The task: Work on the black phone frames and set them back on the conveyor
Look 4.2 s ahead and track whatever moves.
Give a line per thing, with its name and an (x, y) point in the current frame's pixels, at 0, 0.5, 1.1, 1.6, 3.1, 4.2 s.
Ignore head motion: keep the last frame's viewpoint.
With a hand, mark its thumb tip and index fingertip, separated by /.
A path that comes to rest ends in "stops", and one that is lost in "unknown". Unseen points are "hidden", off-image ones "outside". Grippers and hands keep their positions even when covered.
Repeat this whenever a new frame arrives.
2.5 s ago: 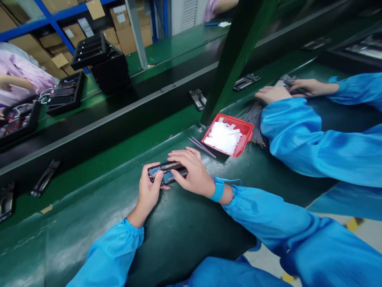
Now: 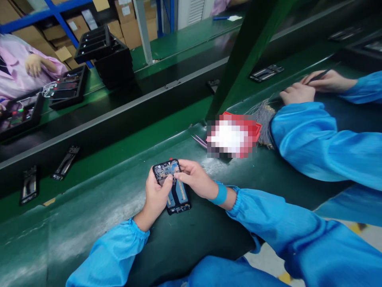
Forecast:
black phone frame: (172, 187) (159, 177) (162, 168) (168, 120) stops
black phone frame: (66, 162) (66, 162) (66, 162) (67, 164) (159, 161) (169, 169)
left hand: (173, 174)/(166, 170) (160, 165)/(152, 159) (167, 169)/(161, 161) (100, 155)/(85, 149) (162, 168)/(160, 160) (160, 165)/(157, 159)
right hand: (173, 177)/(171, 173) (167, 176)/(163, 166) (172, 165)/(171, 155) (172, 167)/(168, 163) (169, 174)/(169, 172) (181, 160)/(177, 161)

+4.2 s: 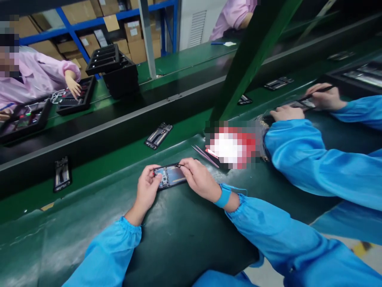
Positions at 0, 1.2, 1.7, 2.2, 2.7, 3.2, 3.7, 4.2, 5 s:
black phone frame: (171, 175) (176, 176) (175, 175) (171, 167) (180, 171) (174, 171) (174, 179) (174, 187) (178, 190)
left hand: (161, 173)/(158, 166) (171, 179)/(165, 170) (170, 177)/(165, 170) (157, 169)/(152, 162) (167, 180)/(161, 172) (163, 176)/(156, 171) (165, 175)/(158, 164) (174, 183)/(167, 172) (174, 183)/(169, 178)
right hand: (182, 168)/(177, 169) (174, 179)/(169, 177) (174, 180)/(168, 178) (184, 166)/(181, 154) (170, 173)/(181, 154) (171, 176)/(176, 158) (175, 174)/(173, 173) (174, 180)/(171, 175) (174, 184)/(176, 184)

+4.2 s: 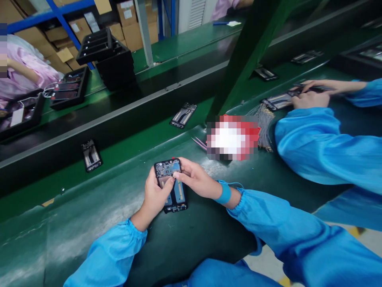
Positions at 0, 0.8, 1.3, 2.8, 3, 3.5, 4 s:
black phone frame: (171, 185) (176, 188) (155, 174) (147, 128) stops
black phone frame: (91, 155) (91, 155) (91, 155) (175, 160) (162, 155) (165, 155) (151, 157)
left hand: (173, 177)/(166, 166) (174, 177)/(168, 173) (165, 169)/(162, 162) (164, 173)/(162, 167) (160, 167)/(159, 161) (161, 167)/(157, 162) (158, 164)/(151, 159)
right hand: (173, 175)/(170, 169) (174, 179)/(176, 179) (170, 172)/(166, 162) (173, 168)/(182, 162) (169, 177)/(175, 178) (172, 172)/(174, 175) (230, 128)/(232, 116)

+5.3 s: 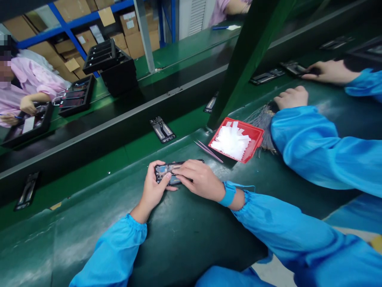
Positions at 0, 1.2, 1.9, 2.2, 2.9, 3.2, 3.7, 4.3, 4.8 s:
black phone frame: (176, 173) (176, 173) (171, 164) (173, 164) (180, 170) (175, 169) (175, 180) (172, 186) (173, 190)
left hand: (171, 173)/(163, 164) (171, 173)/(166, 165) (160, 166)/(155, 160) (163, 170)/(159, 163) (171, 178)/(166, 169) (168, 175)/(163, 168) (168, 172)/(164, 168) (176, 176)/(169, 167) (174, 177)/(170, 170)
right hand: (178, 174)/(170, 172) (178, 176)/(171, 172) (187, 160)/(184, 148) (184, 161)/(185, 148) (175, 171)/(183, 152) (177, 167)/(182, 153) (183, 170)/(176, 167) (175, 177)/(173, 165) (176, 178)/(171, 169)

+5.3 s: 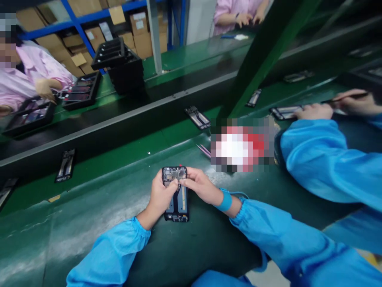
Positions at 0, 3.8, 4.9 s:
black phone frame: (176, 194) (156, 132) (156, 132)
black phone frame: (65, 165) (65, 165) (177, 170)
left hand: (178, 181)/(174, 175) (120, 225)/(117, 207) (173, 173)/(172, 171)

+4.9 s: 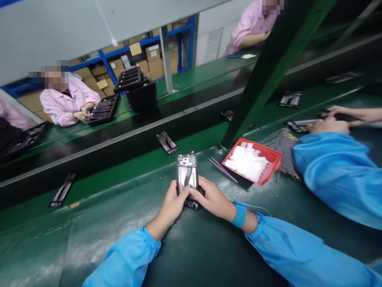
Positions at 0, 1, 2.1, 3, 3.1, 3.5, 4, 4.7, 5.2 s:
black phone frame: (188, 181) (179, 172) (186, 183) (191, 185) stops
left hand: (184, 183)/(183, 181) (182, 184)/(178, 178) (175, 179)/(169, 174) (189, 188)/(182, 177) (188, 187)/(182, 177) stops
right hand: (190, 187)/(187, 187) (189, 190)/(188, 193) (202, 181)/(197, 179) (192, 187)/(188, 185) stops

